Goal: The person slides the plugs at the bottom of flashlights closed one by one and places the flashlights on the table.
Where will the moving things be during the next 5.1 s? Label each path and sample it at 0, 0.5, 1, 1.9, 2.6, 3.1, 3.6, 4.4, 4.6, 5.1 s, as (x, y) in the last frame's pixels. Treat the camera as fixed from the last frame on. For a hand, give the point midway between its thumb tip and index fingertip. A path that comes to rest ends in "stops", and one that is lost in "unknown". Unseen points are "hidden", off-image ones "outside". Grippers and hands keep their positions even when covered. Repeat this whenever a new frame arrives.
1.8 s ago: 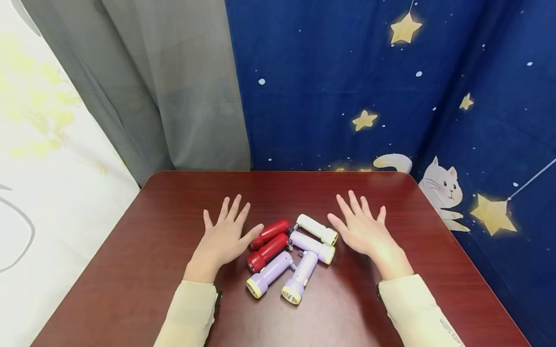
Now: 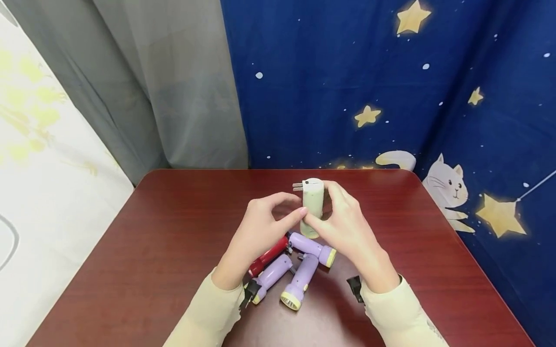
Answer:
pale green flashlight: (312, 207) (292, 204) (292, 205) (292, 209) (292, 214) (293, 219) (291, 217) (295, 209) (294, 208) (281, 206)
left hand: (299, 208) (295, 199) (292, 198) (292, 199) (293, 206) (294, 207) (292, 206) (291, 209) (289, 215) (274, 207)
right hand: (304, 200) (297, 201) (297, 199) (289, 199) (290, 205) (293, 208) (293, 213) (297, 188) (297, 188) (291, 192)

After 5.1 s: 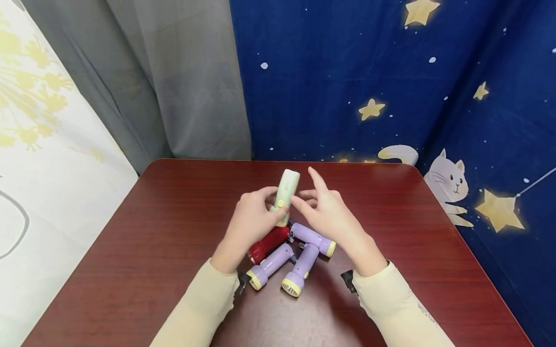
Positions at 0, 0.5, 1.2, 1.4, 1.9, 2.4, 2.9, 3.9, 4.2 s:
pale green flashlight: (284, 197) (238, 181) (220, 188) stops
left hand: (277, 198) (231, 183) (214, 190) (213, 191) (212, 189) (236, 177) (268, 192) (270, 196) (272, 197)
right hand: (295, 184) (299, 221) (299, 223) (299, 222) (298, 223) (298, 227) stops

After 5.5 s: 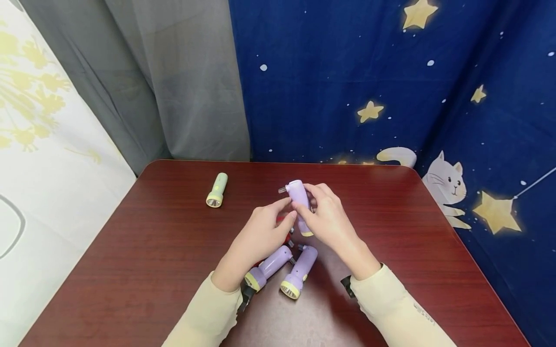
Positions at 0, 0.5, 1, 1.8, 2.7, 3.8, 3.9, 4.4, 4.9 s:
purple flashlight: (301, 207) (291, 206) (285, 206) (288, 209) (287, 209) (288, 206) (288, 206) (290, 203) (281, 196)
left hand: (290, 207) (281, 200) (278, 196) (284, 201) (285, 202) (285, 201) (285, 200) (285, 204) (273, 198)

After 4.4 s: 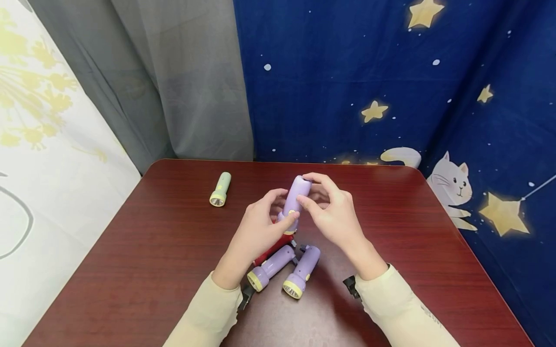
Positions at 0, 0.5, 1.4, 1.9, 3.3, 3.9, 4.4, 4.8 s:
purple flashlight: (294, 203) (285, 196) (244, 187) stops
left hand: (288, 204) (277, 198) (236, 186) (238, 185) (238, 183) (276, 213) (276, 222) (277, 222)
right hand: (295, 189) (297, 187) (298, 206) (296, 211) (294, 217) stops

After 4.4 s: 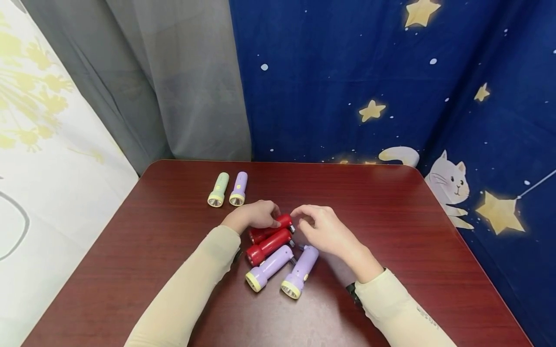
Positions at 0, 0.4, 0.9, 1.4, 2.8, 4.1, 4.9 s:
red flashlight: (271, 228) (269, 228) (270, 218) (275, 207) (290, 199) (283, 206) (286, 211)
left hand: (274, 222) (275, 222) (277, 209) (279, 197) (287, 182) (290, 193) (292, 196)
right hand: (291, 219) (288, 220) (288, 219) (284, 215) (287, 195) stops

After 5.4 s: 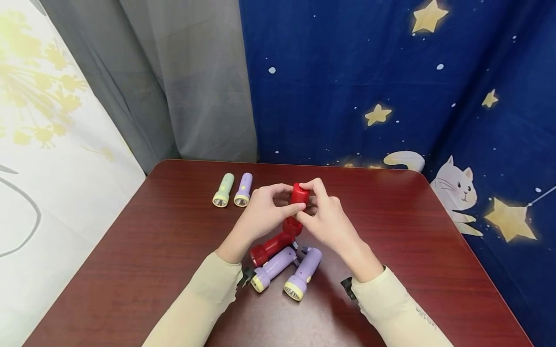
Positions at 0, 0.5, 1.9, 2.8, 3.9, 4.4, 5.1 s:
red flashlight: (297, 209) (297, 210) (289, 200) (284, 201) (265, 192) stops
left hand: (298, 199) (298, 201) (282, 189) (280, 190) (262, 185) stops
right hand: (292, 200) (293, 202) (287, 205) (287, 201) (283, 228) (284, 236) (283, 240)

